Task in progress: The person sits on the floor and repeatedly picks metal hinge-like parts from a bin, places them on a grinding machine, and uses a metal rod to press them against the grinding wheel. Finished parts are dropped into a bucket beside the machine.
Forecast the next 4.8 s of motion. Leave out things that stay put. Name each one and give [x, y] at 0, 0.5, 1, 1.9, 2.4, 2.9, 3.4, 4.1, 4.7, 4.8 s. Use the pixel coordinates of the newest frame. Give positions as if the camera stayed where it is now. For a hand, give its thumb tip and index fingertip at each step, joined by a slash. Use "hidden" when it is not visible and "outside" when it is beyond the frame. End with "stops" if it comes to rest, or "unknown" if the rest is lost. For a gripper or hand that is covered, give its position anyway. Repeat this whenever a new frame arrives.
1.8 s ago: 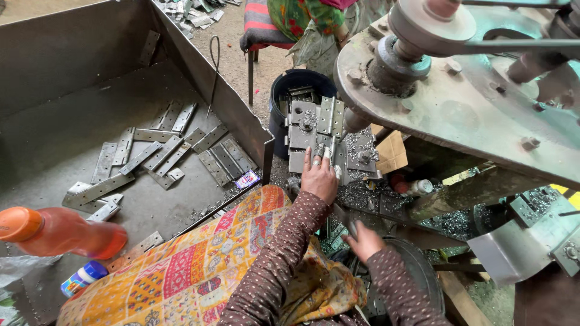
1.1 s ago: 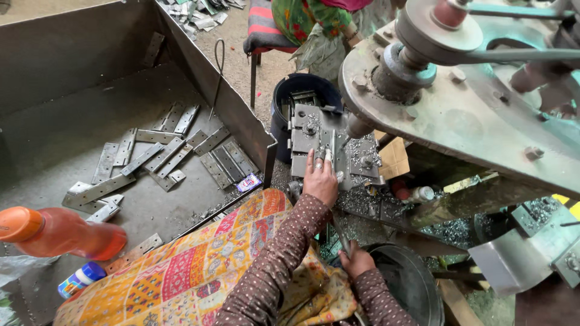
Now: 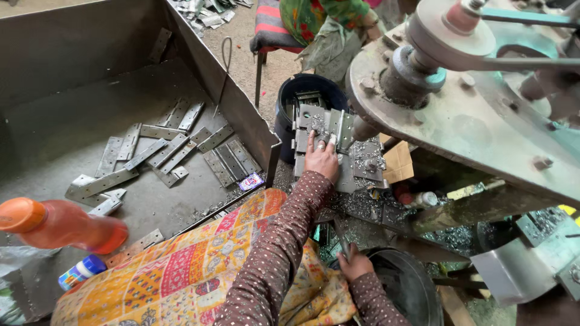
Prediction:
metal lever handle: [343, 239] [354, 227] [349, 225] [350, 225] [353, 223] [350, 232] [349, 233] [361, 235] [355, 237] [355, 237]
steel hinge: [340, 129] [343, 184] [325, 166] [338, 159] [339, 152] [337, 149] [340, 136] [338, 131] stops
left hand: [332, 155]/[330, 158] [343, 201]/[339, 192] [343, 174]/[340, 171] [341, 187]/[334, 179] [337, 177]/[331, 171] [336, 173]/[332, 171] [337, 169]/[333, 171] [299, 169]/[296, 156] [231, 167]/[225, 160] [228, 168]/[222, 162]
right hand: [338, 252]/[352, 247] [358, 228]/[372, 215] [358, 228]/[375, 214] [355, 235]/[367, 222] [348, 243]/[363, 232] [344, 247]/[359, 235] [343, 248]/[358, 235] [354, 247]/[365, 235] stops

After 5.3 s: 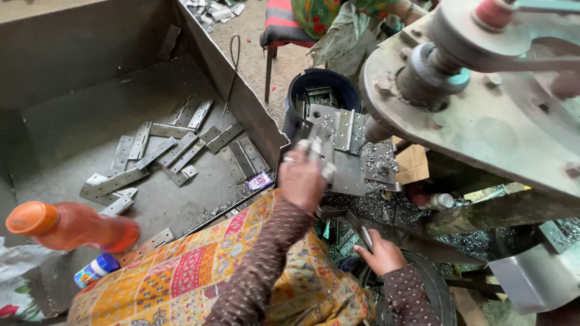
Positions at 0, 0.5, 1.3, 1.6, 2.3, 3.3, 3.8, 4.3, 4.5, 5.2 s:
steel hinge: [313, 147] [335, 164] [347, 159] [347, 172] [351, 158] [351, 134] [351, 127] [347, 152] [355, 187] [327, 158]
left hand: [313, 173]/[307, 163] [328, 171]/[319, 153] [353, 190]/[342, 178] [356, 204]/[341, 192] [347, 186]/[341, 182] [347, 165]/[345, 167] [345, 154]/[341, 158] [345, 186]/[343, 179] [348, 205]/[347, 199] [339, 172]/[328, 162]
right hand: [355, 246]/[370, 234] [355, 244]/[370, 231] [356, 242]/[370, 227] [354, 243]/[369, 229] [348, 249]/[361, 244] [351, 251]/[364, 245] [351, 250]/[367, 243] [359, 238]/[369, 231] stops

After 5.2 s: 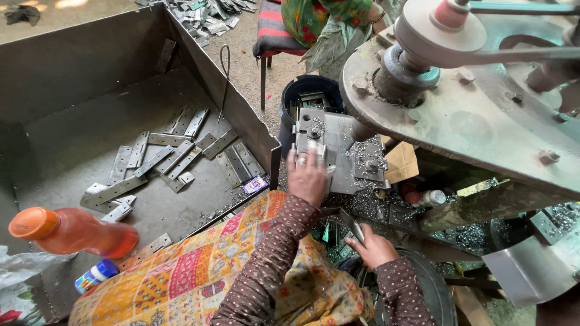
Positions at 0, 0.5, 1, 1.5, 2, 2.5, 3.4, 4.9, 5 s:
steel hinge: [316, 158] [340, 159] [340, 158] [338, 149] [340, 137] [342, 136] hidden hidden hidden
steel hinge: [241, 163] [241, 163] [241, 163] [241, 163] [241, 163] [241, 163] [233, 158] [335, 176] [338, 176]
left hand: [329, 172]/[318, 162] [344, 182]/[332, 172] [337, 177]/[331, 173] [335, 173]/[331, 174] [336, 170]/[333, 171] [336, 168]/[335, 167] [253, 163]/[237, 155] [338, 203]/[326, 183] [339, 200]/[329, 184]
right hand: [348, 239]/[361, 228] [350, 241]/[363, 228] [351, 252]/[364, 239] [349, 251]/[363, 241] [346, 249]/[363, 241] [345, 253]/[360, 248] [363, 245]/[370, 231] [346, 251]/[360, 224] [346, 251]/[361, 225]

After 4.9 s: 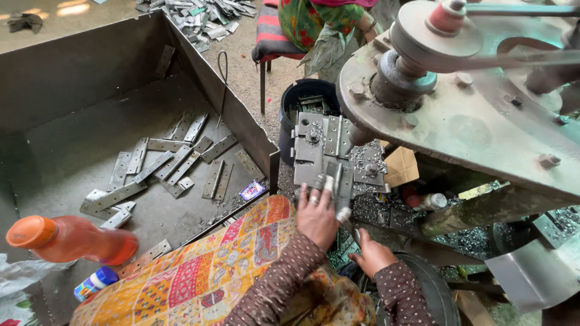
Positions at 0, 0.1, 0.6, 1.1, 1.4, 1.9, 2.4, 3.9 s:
metal lever handle: [356, 235] [355, 236] [353, 242] [348, 247] [357, 229] [355, 243] [353, 237] [362, 243]
steel hinge: [336, 180] [340, 180] [337, 164] [336, 168] [337, 154] [336, 156] [336, 143] [348, 195]
left hand: [340, 207]/[328, 187] [342, 205]/[331, 188] [335, 188]/[329, 182] [334, 193]/[329, 186] [336, 181]/[331, 179] [334, 181]/[330, 179] [335, 174]/[332, 177] [343, 209]/[342, 199]
right hand: [350, 255]/[363, 228] [350, 255]/[364, 229] [348, 258]/[361, 247] [344, 261]/[356, 252] [356, 250]/[369, 239] [350, 260]/[364, 246] [350, 254]/[364, 246] [365, 238]/[378, 225]

